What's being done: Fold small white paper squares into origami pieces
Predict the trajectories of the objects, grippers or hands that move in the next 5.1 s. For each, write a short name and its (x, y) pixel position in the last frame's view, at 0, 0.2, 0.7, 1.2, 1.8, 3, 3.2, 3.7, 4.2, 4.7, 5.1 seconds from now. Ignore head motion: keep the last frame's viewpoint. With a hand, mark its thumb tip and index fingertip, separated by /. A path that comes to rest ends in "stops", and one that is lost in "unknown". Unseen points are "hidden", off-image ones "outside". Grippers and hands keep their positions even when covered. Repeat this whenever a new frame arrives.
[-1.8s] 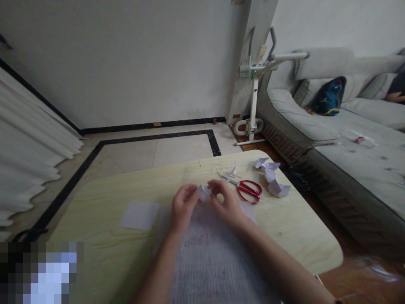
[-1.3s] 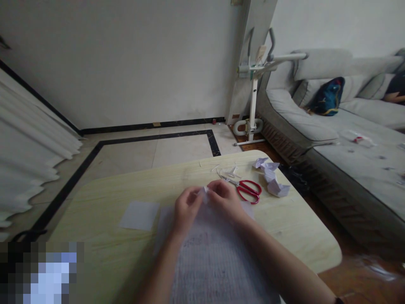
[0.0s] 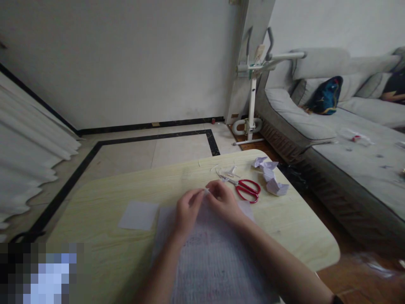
left hand: (203, 193)/(205, 191) (203, 193)/(204, 192) (203, 193)/(204, 192) (202, 193)/(204, 191) (201, 194)/(205, 192) (201, 194)/(204, 193) (202, 194)/(205, 193) (202, 194)/(205, 195) (208, 198)/(210, 199) (199, 192)/(201, 192) (203, 195)/(205, 195)
right hand: (208, 195)/(207, 189) (207, 193)/(204, 192) (206, 192)/(206, 195) (207, 191)/(207, 192) (206, 192)/(208, 194) (207, 192)/(209, 194) (207, 192)/(209, 195) (206, 193)/(204, 193) (214, 183)/(215, 187) (208, 191)/(206, 188) (207, 191)/(207, 194)

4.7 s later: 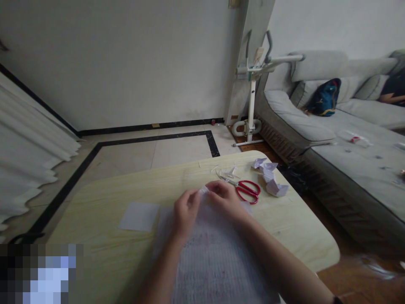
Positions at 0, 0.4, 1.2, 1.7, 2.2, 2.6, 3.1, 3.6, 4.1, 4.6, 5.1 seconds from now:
left hand: (199, 193)/(201, 193) (203, 196)/(205, 196) (205, 196)/(205, 198) (205, 196)/(208, 197) (208, 198)/(208, 200) (202, 193)/(202, 196) (202, 193)/(203, 204) (202, 193)/(203, 198) (203, 195)/(203, 197) (202, 194)/(203, 197) (200, 193)/(202, 202)
right hand: (208, 192)/(207, 189) (207, 192)/(207, 195) (209, 191)/(209, 192) (207, 193)/(208, 195) (209, 189)/(210, 191) (206, 192)/(208, 197) (208, 191)/(214, 200) (207, 195)/(214, 205) (208, 192)/(212, 203) stops

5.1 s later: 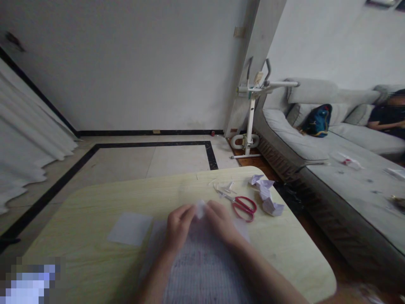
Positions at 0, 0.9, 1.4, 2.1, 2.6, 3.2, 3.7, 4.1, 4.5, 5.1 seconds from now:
left hand: (196, 207)/(197, 216) (202, 210)/(200, 218) (202, 213)/(201, 220) (202, 212)/(205, 216) (195, 205)/(197, 206) (198, 206)/(198, 199) (200, 208)/(198, 204) (196, 206)/(196, 206) (198, 209)/(198, 208) (198, 208)/(197, 205)
right hand: (204, 205)/(207, 217) (206, 204)/(207, 214) (206, 205)/(208, 210) (207, 205)/(208, 212) (203, 212)/(200, 201) (205, 205)/(202, 205) (206, 203)/(203, 207) (205, 204)/(205, 203) (204, 206)/(205, 206) (203, 204)/(202, 204)

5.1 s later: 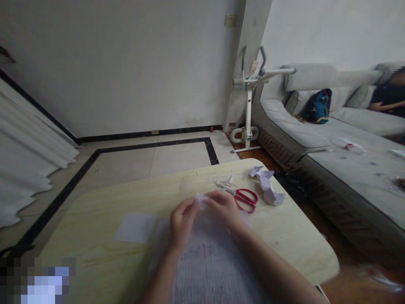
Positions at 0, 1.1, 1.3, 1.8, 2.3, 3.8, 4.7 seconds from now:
left hand: (199, 203)/(199, 201) (201, 205)/(201, 203) (203, 205)/(198, 194) (202, 203)/(202, 200) (202, 202)/(203, 199) (203, 204)/(205, 209) (202, 204)/(204, 204)

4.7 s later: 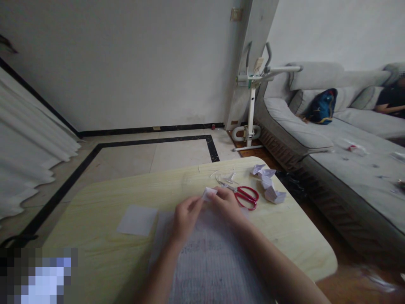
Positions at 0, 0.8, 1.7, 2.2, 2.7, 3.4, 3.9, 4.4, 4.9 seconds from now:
left hand: (203, 200)/(205, 200) (204, 201)/(205, 204) (204, 200)/(206, 203) (204, 200)/(206, 205) (203, 202)/(203, 211) stops

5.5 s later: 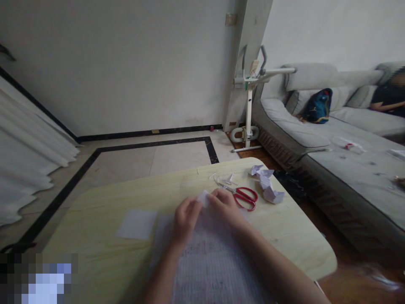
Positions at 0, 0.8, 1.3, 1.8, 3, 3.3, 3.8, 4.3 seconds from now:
left hand: (201, 202)/(202, 205) (199, 202)/(200, 196) stops
right hand: (208, 195)/(212, 204) (206, 200)/(205, 189) (207, 200)/(203, 196) stops

